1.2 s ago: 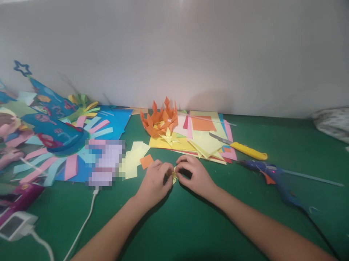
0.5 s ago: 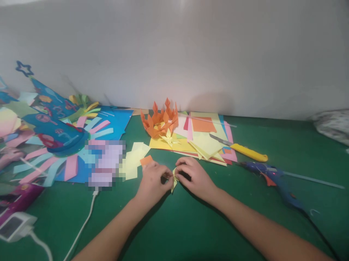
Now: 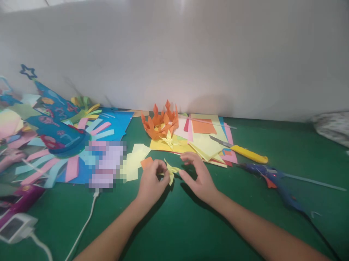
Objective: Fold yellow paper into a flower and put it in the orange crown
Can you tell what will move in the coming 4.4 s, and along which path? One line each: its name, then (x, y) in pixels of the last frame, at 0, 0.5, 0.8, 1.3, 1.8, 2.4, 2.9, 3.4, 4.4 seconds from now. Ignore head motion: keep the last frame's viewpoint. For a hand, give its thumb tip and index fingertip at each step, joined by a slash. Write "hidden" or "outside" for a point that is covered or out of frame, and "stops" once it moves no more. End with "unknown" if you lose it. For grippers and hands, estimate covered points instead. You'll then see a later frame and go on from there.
left hand: (167, 172)/(167, 172) (170, 170)/(169, 171) (172, 172)/(174, 171) (171, 173)/(175, 167) (169, 175)/(172, 173) (171, 178)/(174, 178) (171, 176)/(175, 178) (171, 176)/(175, 180) (171, 174)/(175, 177)
right hand: (181, 171)/(180, 160) (177, 176)/(174, 169) (176, 173)/(177, 167) (175, 174)/(169, 168) (175, 178)/(173, 160) (176, 173)/(175, 168) (178, 171)/(177, 168) (180, 170)/(180, 172) (178, 170)/(180, 173)

